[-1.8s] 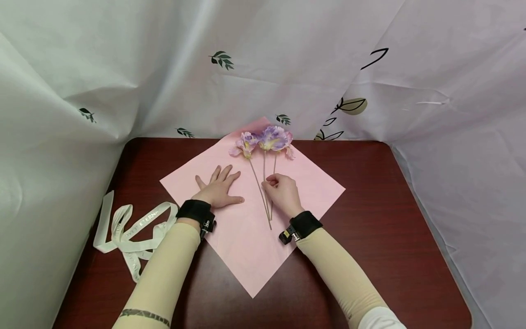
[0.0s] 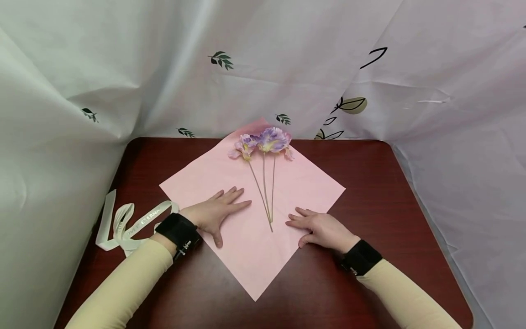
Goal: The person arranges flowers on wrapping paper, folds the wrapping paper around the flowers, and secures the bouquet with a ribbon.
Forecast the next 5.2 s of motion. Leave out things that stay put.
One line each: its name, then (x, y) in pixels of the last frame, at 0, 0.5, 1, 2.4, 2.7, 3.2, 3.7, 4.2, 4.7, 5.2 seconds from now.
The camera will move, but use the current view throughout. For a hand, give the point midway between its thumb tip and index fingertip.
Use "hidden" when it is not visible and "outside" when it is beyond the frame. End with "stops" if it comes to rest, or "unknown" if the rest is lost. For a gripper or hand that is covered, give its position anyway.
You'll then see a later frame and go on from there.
pink and blue wrapping paper: (254, 204) (257, 202) (256, 203) (259, 197) stops
left hand: (236, 227) (230, 232) (217, 234) (213, 232) (212, 233) (207, 232) (210, 221) (219, 214) (245, 217) (249, 228)
right hand: (294, 237) (295, 227) (299, 230) (306, 243) (310, 246) (319, 251) (317, 233) (311, 225) stops

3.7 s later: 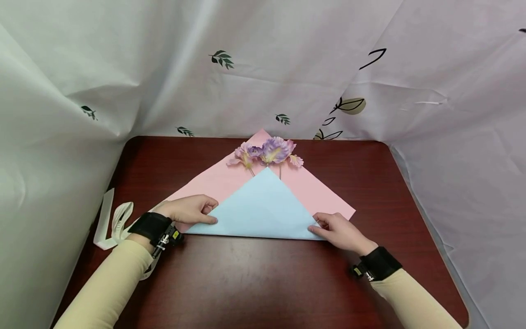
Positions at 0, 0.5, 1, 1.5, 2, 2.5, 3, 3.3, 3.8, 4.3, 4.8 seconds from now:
left hand: (209, 220) (218, 214) (244, 216) (248, 227) (250, 229) (251, 230) (247, 233) (251, 233) (248, 232) (233, 231) unknown
right hand: (316, 232) (310, 225) (308, 222) (309, 223) (295, 220) (260, 257) (286, 254) (301, 248) unknown

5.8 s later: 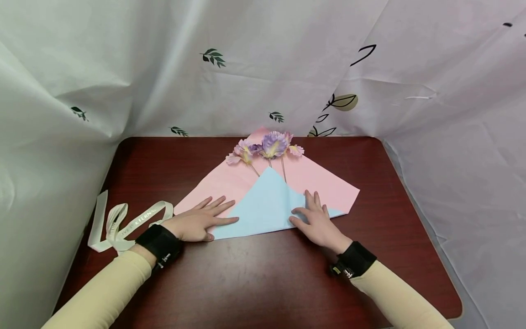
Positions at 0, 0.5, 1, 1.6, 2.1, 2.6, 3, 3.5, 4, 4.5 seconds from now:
pink and blue wrapping paper: (267, 192) (267, 191) (267, 192) (268, 192) (269, 191) (279, 190) (279, 191) (281, 190) (282, 189) (285, 188)
left hand: (225, 230) (225, 230) (226, 232) (220, 226) (222, 222) (240, 201) (240, 208) (244, 212) (251, 215) (258, 220)
right hand: (293, 219) (290, 217) (295, 229) (290, 228) (271, 237) stops

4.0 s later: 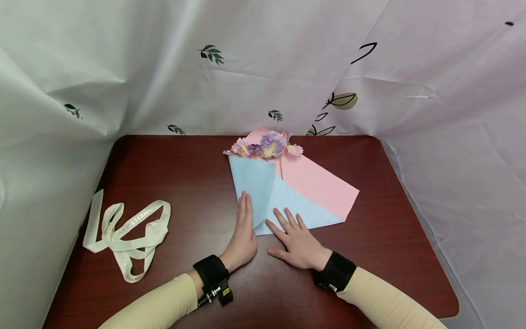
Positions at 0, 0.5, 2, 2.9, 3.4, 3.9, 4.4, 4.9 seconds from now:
left hand: (249, 215) (257, 220) (268, 225) (266, 225) (268, 227) (271, 232) (272, 221) (258, 198)
right hand: (269, 239) (272, 242) (272, 241) (277, 236) (289, 213) (270, 235) (272, 240) unknown

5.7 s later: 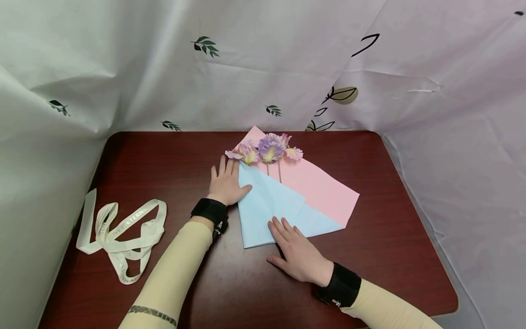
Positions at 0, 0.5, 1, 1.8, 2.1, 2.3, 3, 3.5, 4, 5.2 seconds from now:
left hand: (245, 172) (247, 176) (254, 182) unknown

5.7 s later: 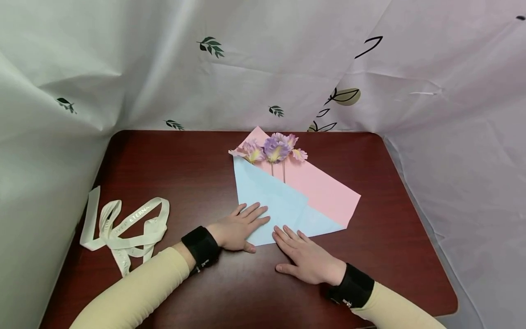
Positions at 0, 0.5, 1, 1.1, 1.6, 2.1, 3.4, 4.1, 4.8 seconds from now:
left hand: (266, 235) (277, 215) (281, 214) (281, 214) (282, 216) (285, 220) (285, 222) (283, 224) (283, 219)

